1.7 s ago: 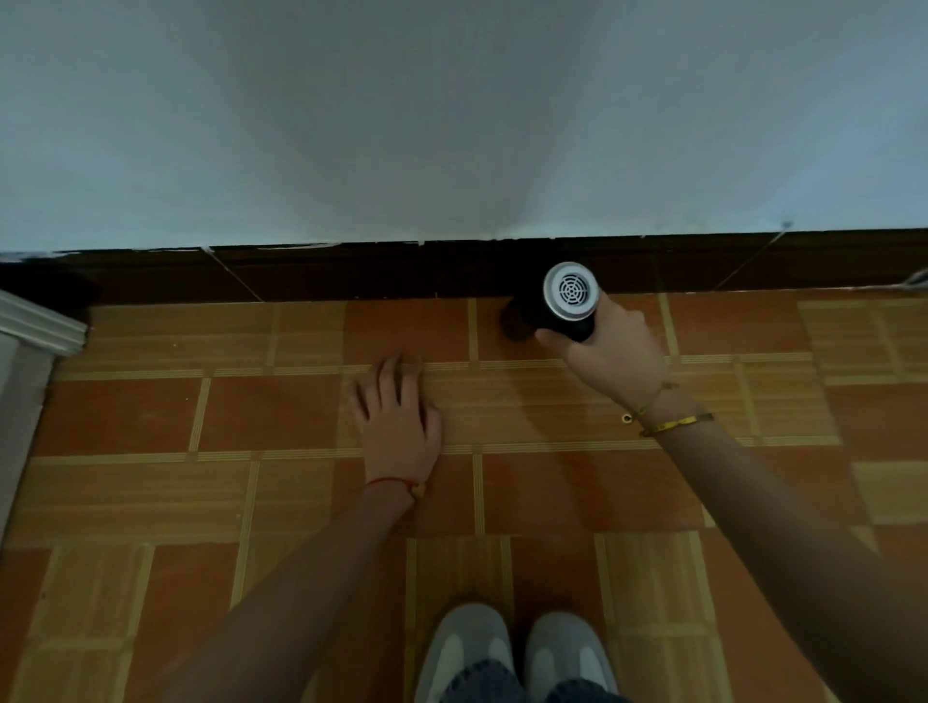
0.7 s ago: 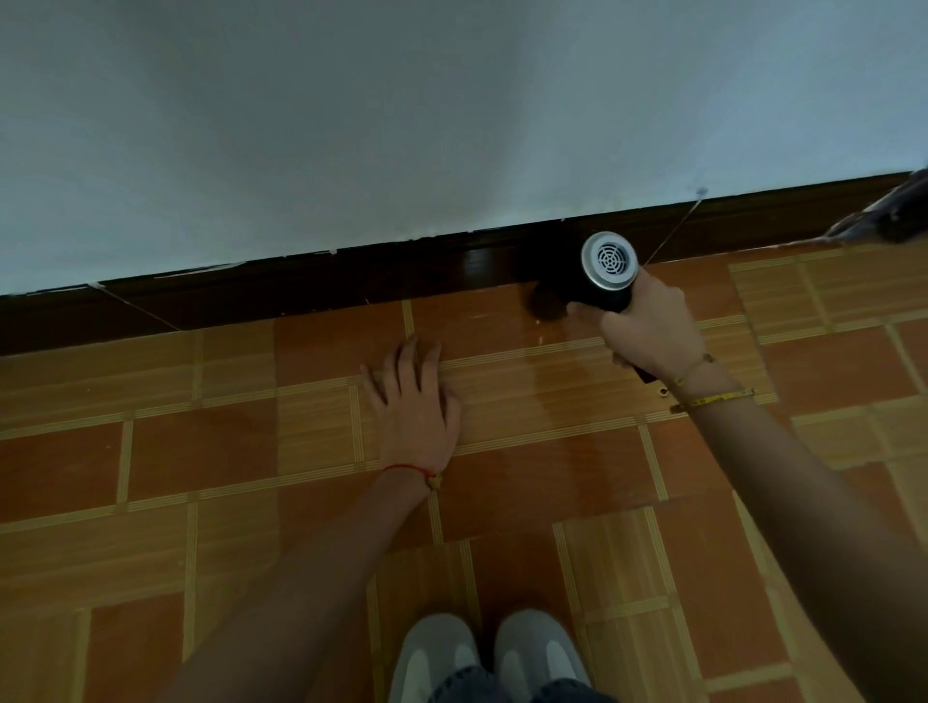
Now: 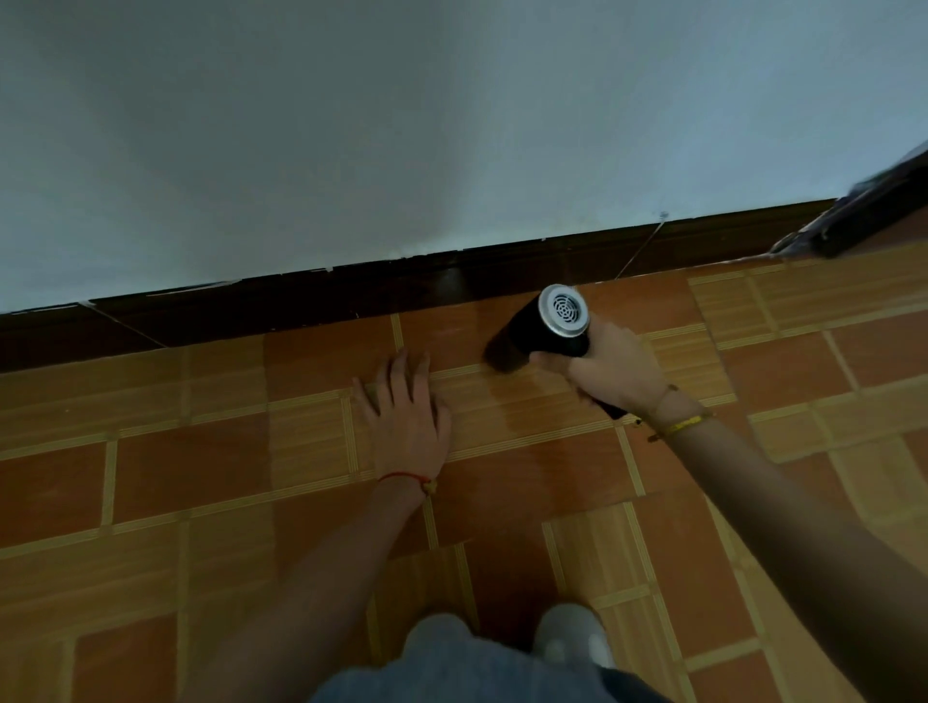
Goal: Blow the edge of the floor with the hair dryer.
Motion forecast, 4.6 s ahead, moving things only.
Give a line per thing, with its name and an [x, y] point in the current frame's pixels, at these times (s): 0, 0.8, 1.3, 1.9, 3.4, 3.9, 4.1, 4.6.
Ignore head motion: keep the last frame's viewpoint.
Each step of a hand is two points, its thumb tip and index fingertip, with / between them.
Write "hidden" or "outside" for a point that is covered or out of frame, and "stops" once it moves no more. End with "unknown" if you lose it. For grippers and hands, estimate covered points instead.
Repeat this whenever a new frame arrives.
black handheld hair dryer: [550, 330] [559, 308] [570, 294] [571, 280] [623, 271] [634, 270] [660, 268] [580, 278]
left hand: [435, 398]/[421, 361] [436, 397]/[420, 361] [458, 391]/[430, 360] [493, 395]/[463, 365] stops
right hand: [530, 353]/[548, 326] [540, 330]/[563, 286] [560, 316]/[565, 268] [562, 301]/[564, 260] [612, 291]/[616, 270] [623, 291]/[627, 261] [645, 289]/[650, 266] [571, 297]/[568, 263]

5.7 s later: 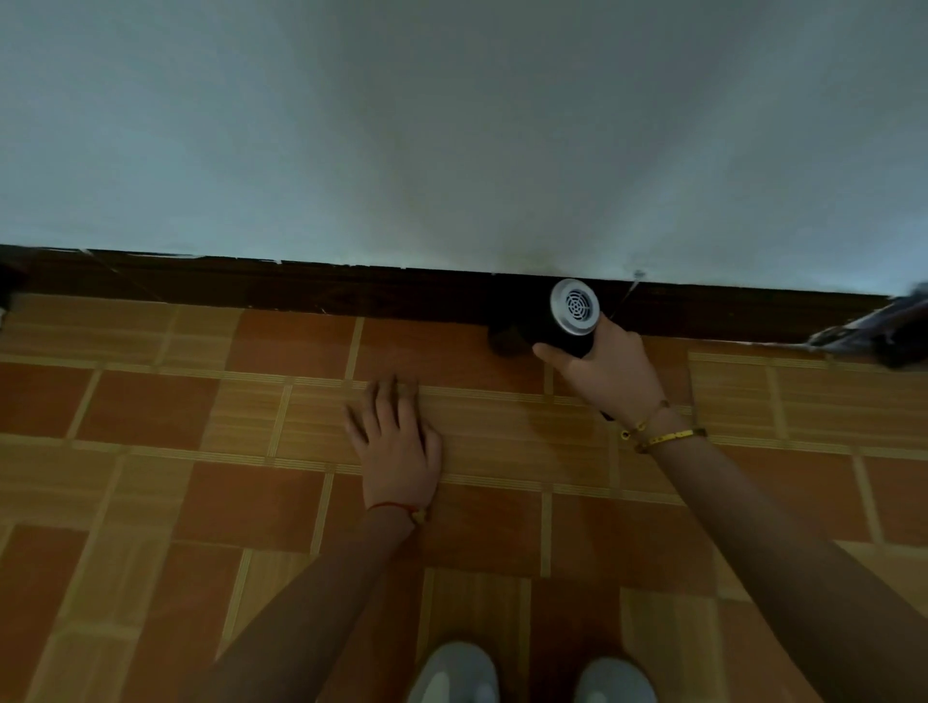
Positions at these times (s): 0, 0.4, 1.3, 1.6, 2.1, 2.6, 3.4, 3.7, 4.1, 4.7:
black handheld hair dryer: [558, 323] [561, 345] [686, 354] [694, 360] [715, 356] [670, 339] [791, 362] [855, 365] [895, 367] [915, 368]
left hand: [425, 423]/[408, 386] [425, 422]/[408, 389] [513, 427]/[504, 391] [512, 428]/[503, 389] [512, 429]/[502, 390] [517, 425]/[502, 388] [633, 452]/[612, 415] [673, 436]/[652, 397] [678, 430]/[662, 394] [680, 429]/[662, 391]
right hand: [534, 344]/[557, 311] [538, 369]/[560, 337] [651, 374]/[693, 346] [662, 380]/[694, 360] [686, 376]/[712, 344] [652, 364]/[671, 316] [772, 384]/[787, 340] [832, 383]/[862, 339] [869, 385]/[903, 357] [887, 383]/[921, 360]

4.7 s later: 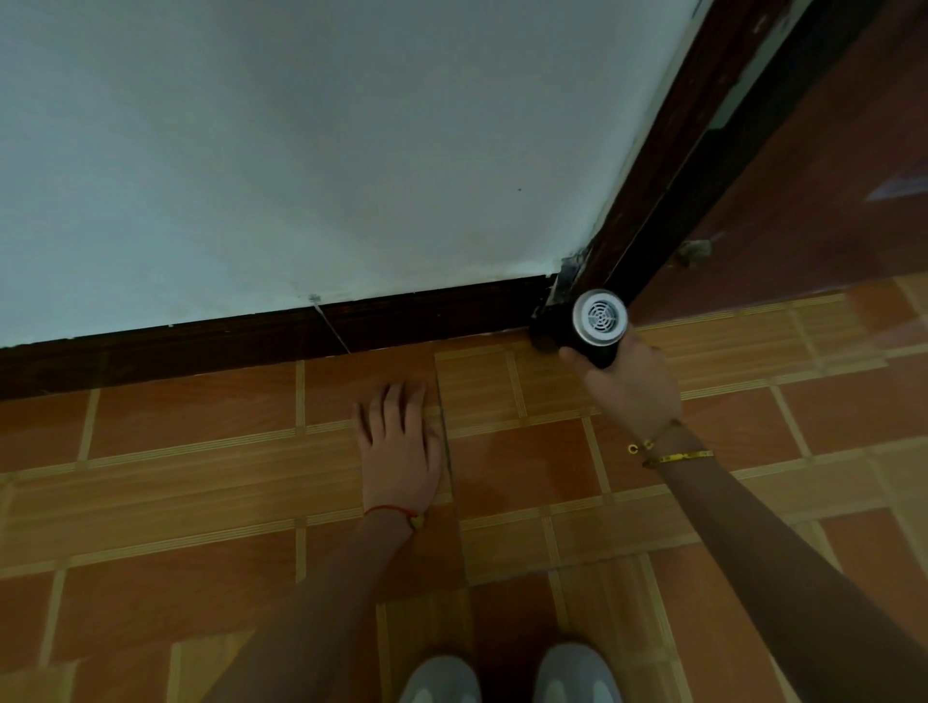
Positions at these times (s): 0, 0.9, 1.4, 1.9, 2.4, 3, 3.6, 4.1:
black handheld hair dryer: [586, 328] [600, 362] [591, 394] [594, 385] [556, 355] [547, 331] [541, 332] [478, 335]
left hand: [427, 426]/[416, 392] [427, 428]/[416, 393] [427, 427]/[417, 393] [427, 429]/[417, 393] [419, 442]/[411, 406] [386, 460]/[373, 422] stops
right hand: [562, 347]/[596, 319] [579, 388]/[602, 349] [576, 420]/[589, 392] [571, 410]/[593, 370] [538, 379]/[561, 350] [523, 355]/[553, 316] [520, 355]/[545, 315] [458, 360]/[482, 318]

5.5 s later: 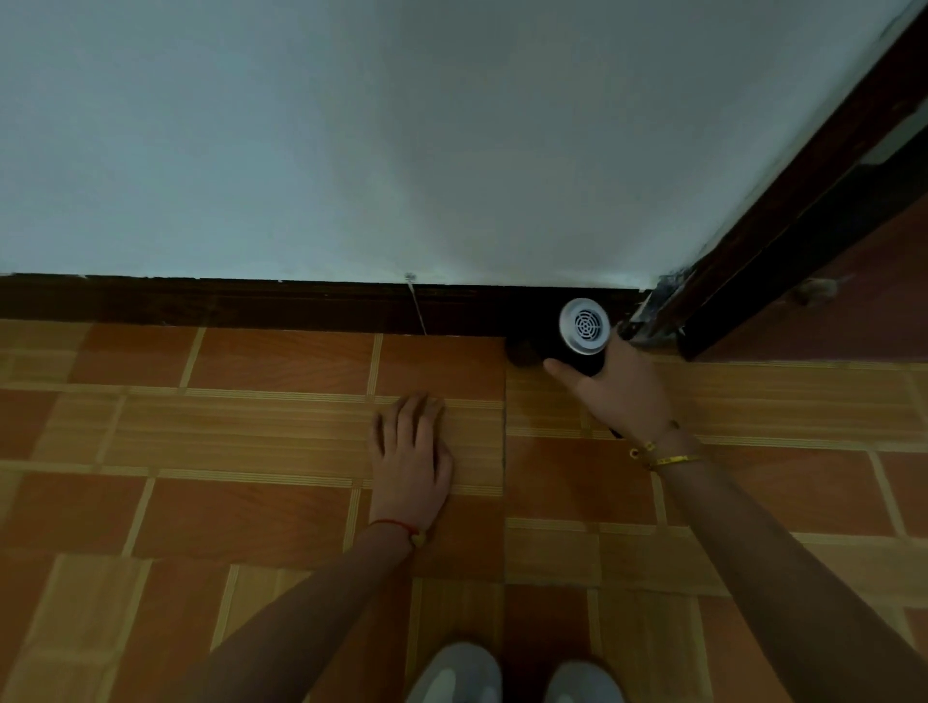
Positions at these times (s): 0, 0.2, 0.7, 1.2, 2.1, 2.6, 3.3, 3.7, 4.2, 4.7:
black handheld hair dryer: [568, 339] [505, 337] [360, 324] [321, 316] [356, 318] [479, 334] [604, 348] [637, 357] [630, 397] [613, 428]
left hand: [440, 443]/[434, 406] [392, 444]/[380, 409] [323, 453]/[305, 421] [324, 450]/[304, 419] [322, 454]/[305, 424] [331, 458]/[322, 425] [426, 445]/[420, 412] stops
right hand: [544, 361]/[569, 326] [483, 361]/[507, 316] [341, 347]/[366, 299] [301, 342]/[327, 293] [334, 344]/[364, 296] [454, 358]/[491, 315] [574, 370]/[613, 337] [607, 379]/[644, 344] [605, 422]/[624, 400] [590, 456]/[610, 409]

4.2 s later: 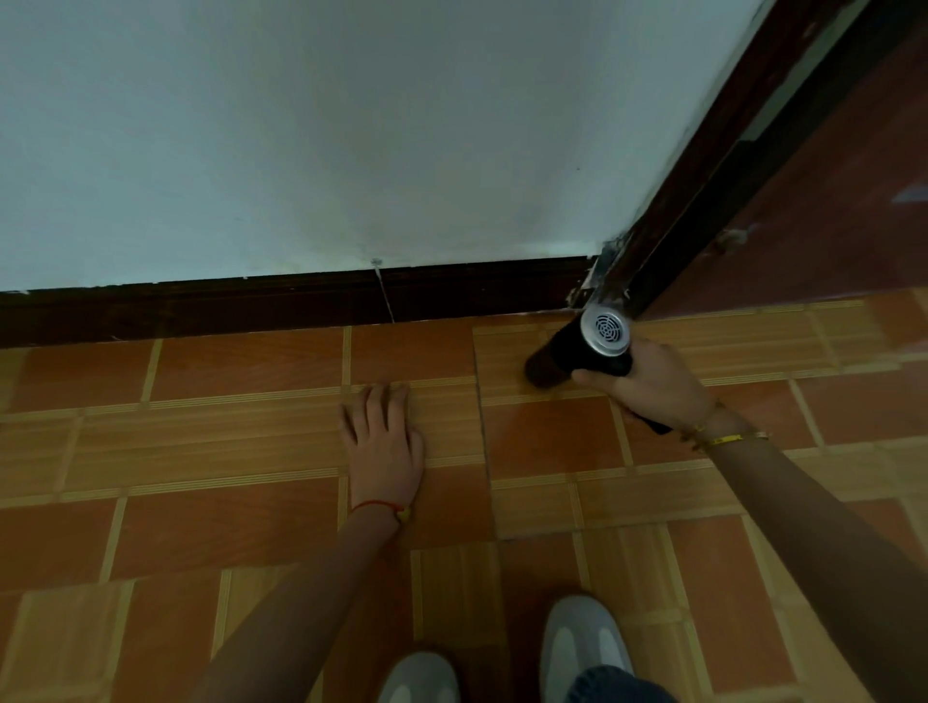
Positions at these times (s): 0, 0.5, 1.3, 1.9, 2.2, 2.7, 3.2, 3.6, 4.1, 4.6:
black handheld hair dryer: [590, 349] [579, 379] [501, 329] [410, 314] [418, 312] [563, 306] [523, 329] [475, 352] [458, 355] [450, 321]
left hand: [410, 425]/[398, 394] [410, 427]/[398, 396] [379, 430]/[371, 402] [353, 427]/[340, 396] [354, 428]/[341, 397] [355, 428]/[341, 400] [377, 427]/[365, 399] [338, 438]/[343, 418] [349, 434]/[353, 420] [326, 413]/[334, 395]
right hand: [571, 374]/[586, 354] [562, 406]/[574, 364] [483, 353]/[502, 311] [390, 335]/[412, 291] [398, 333]/[421, 294] [540, 327]/[566, 311] [499, 342]/[515, 363] [462, 363]/[471, 390] [453, 354]/[441, 382] [442, 316]/[432, 363]

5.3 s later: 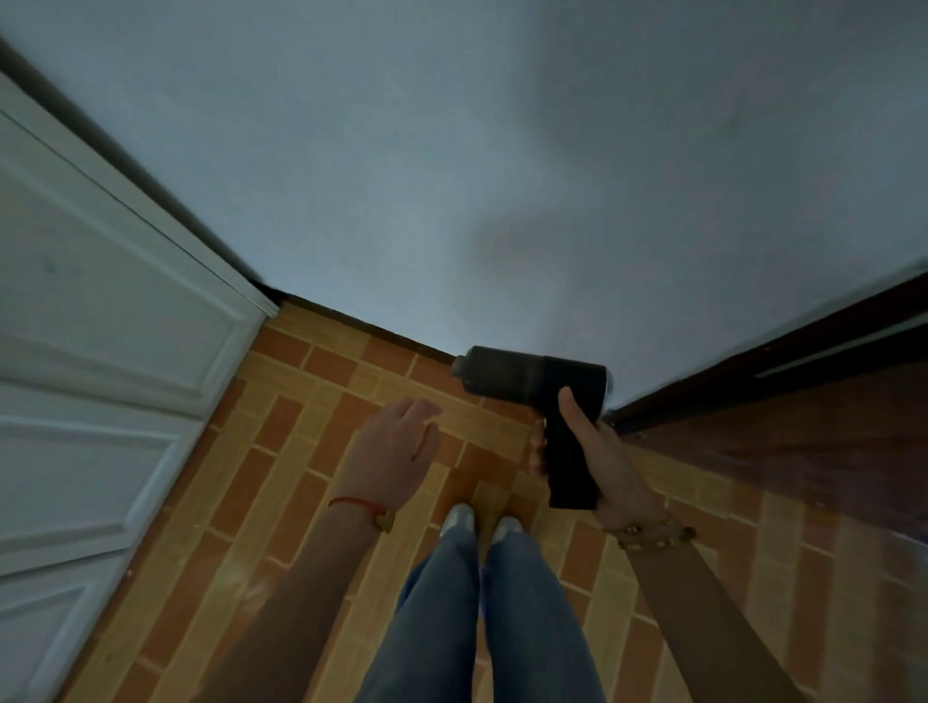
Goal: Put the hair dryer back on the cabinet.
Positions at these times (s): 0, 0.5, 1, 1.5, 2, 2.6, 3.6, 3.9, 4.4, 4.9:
black handheld hair dryer: [551, 394] [552, 453] [242, 567] outside outside hidden hidden hidden outside outside
left hand: [431, 422]/[438, 414] [331, 496]/[346, 466] outside/[75, 676] outside outside unknown
right hand: [552, 393]/[528, 418] [560, 463]/[512, 494] [224, 596]/[253, 615] outside outside unknown

